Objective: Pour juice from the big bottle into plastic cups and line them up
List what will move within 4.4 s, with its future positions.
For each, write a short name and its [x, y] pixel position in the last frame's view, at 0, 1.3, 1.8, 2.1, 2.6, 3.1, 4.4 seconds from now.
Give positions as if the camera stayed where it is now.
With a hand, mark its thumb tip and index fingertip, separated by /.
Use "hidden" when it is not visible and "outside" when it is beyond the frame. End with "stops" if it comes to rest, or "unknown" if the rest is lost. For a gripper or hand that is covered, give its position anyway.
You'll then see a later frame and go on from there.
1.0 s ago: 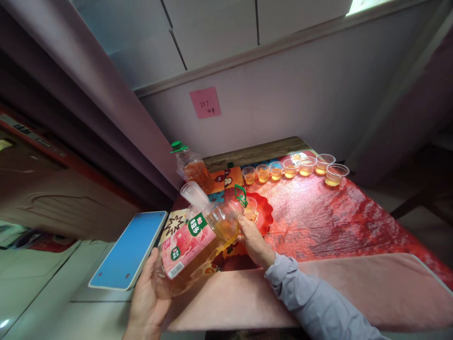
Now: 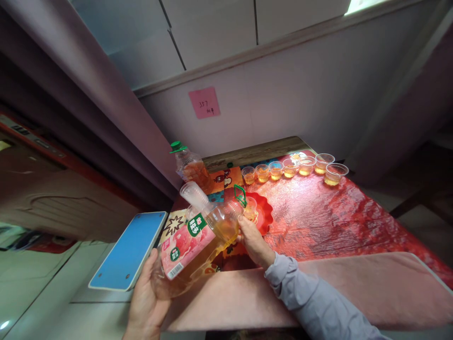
large juice bottle with pink label: [197, 246] [197, 245] [197, 245] [197, 245] [197, 245] [199, 246] [189, 251]
left hand: [164, 253]/[171, 239] [163, 252]/[171, 239] [164, 252]/[172, 240] [164, 252]/[172, 239] [163, 253]/[171, 240] [167, 252]/[173, 239] [193, 268]/[173, 256]
right hand: [238, 214]/[226, 217] [237, 214]/[226, 218] [238, 214]/[226, 219] [238, 214]/[226, 219] [238, 214]/[225, 219] [239, 213]/[228, 212] [198, 246]/[201, 223]

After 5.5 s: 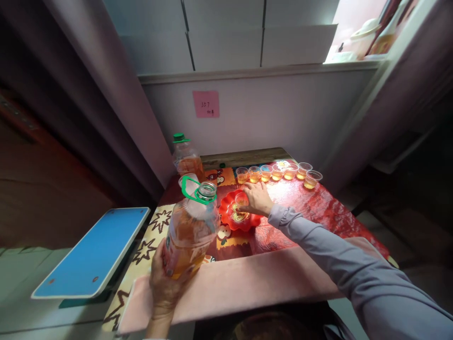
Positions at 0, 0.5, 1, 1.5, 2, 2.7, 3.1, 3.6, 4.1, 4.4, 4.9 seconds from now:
clear plastic cup: [240, 203] [247, 193] [295, 175] [296, 178] [297, 178] stops
short stack of empty plastic cups: hidden hidden hidden hidden hidden hidden hidden hidden [211, 198] [219, 184] [210, 188]
right hand: [238, 210]/[242, 194] [241, 196]/[249, 188] [287, 173]/[297, 169] [290, 176]/[298, 170] [290, 176]/[299, 171] [234, 192]/[231, 193] [202, 198]/[198, 197] [200, 212]/[201, 212] [213, 207]/[213, 203] [220, 191]/[220, 185] [210, 194]/[210, 187]

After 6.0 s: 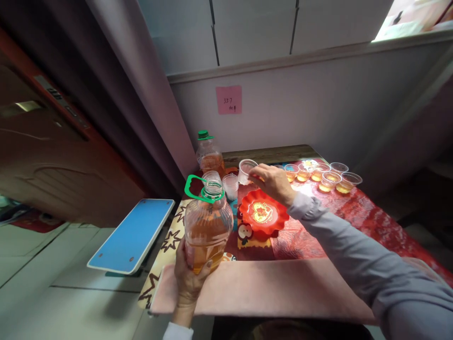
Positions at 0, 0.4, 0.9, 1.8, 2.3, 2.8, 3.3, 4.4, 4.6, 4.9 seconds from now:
large juice bottle with pink label: [207, 230] [208, 230] [211, 230] [213, 235] [215, 231] [218, 222] [211, 230] stops
clear plastic cup: [246, 172] [260, 206] stops
left hand: [207, 257]/[187, 239] [209, 256]/[188, 239] [210, 256]/[188, 237] [181, 242]/[182, 238] [195, 240]/[198, 237] unknown
right hand: [249, 178]/[250, 179] [265, 208]/[266, 210] [265, 215]/[264, 208] [229, 221]/[231, 199] [231, 214]/[234, 195] [245, 203]/[243, 190] [249, 204]/[243, 204] [252, 201]/[244, 206] stops

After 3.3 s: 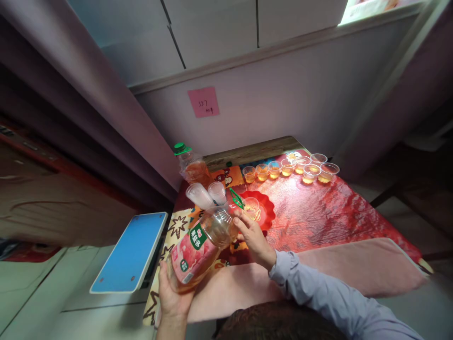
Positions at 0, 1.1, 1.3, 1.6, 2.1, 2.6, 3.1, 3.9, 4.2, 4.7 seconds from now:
left hand: [163, 257]/[178, 246] [163, 255]/[177, 242] [162, 253]/[178, 241] [163, 253]/[178, 240] [163, 254]/[176, 240] [163, 252]/[178, 237] [164, 251]/[178, 237] stops
right hand: [232, 218]/[229, 214] [235, 214]/[230, 217] [236, 212]/[231, 217] stops

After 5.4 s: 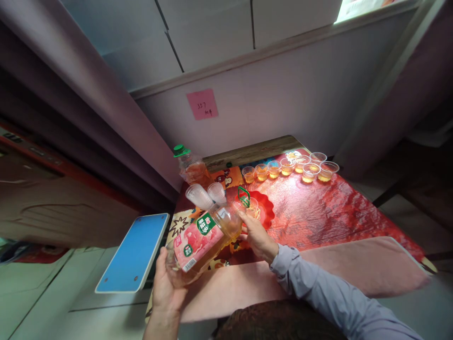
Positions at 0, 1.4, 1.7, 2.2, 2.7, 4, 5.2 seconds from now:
left hand: [165, 249]/[180, 235] [166, 248]/[180, 236] [166, 248]/[179, 236] [167, 249]/[178, 237] [166, 248]/[180, 234] [172, 248]/[183, 235] [212, 251]/[180, 221]
right hand: [237, 210]/[232, 215] [236, 210]/[231, 215] [236, 211]/[231, 215] [236, 210]/[231, 215] [236, 209]/[232, 215] [237, 210]/[233, 213] [212, 229]/[216, 217]

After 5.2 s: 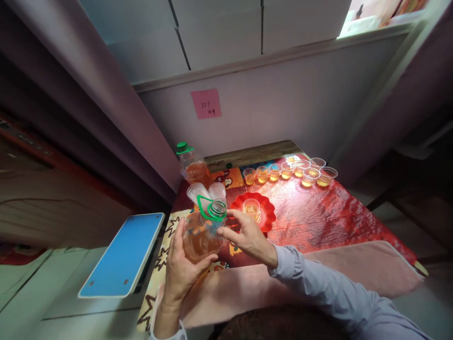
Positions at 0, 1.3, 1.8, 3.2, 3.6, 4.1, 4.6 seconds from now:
large juice bottle with pink label: [202, 238] [194, 244] [194, 244] [191, 246] stops
clear plastic cup: [251, 211] [249, 210] [276, 180] [294, 177] stops
left hand: [214, 251]/[182, 219] [206, 250]/[169, 223] [203, 249]/[168, 223] [200, 248]/[163, 226] [202, 251]/[163, 228] [201, 254]/[163, 230] [201, 256]/[162, 231]
right hand: [217, 228]/[219, 216] [246, 213]/[246, 195] [271, 188]/[275, 170] [287, 175]/[298, 162] [283, 171]/[292, 163] [224, 195]/[222, 192] [221, 193]/[221, 195]

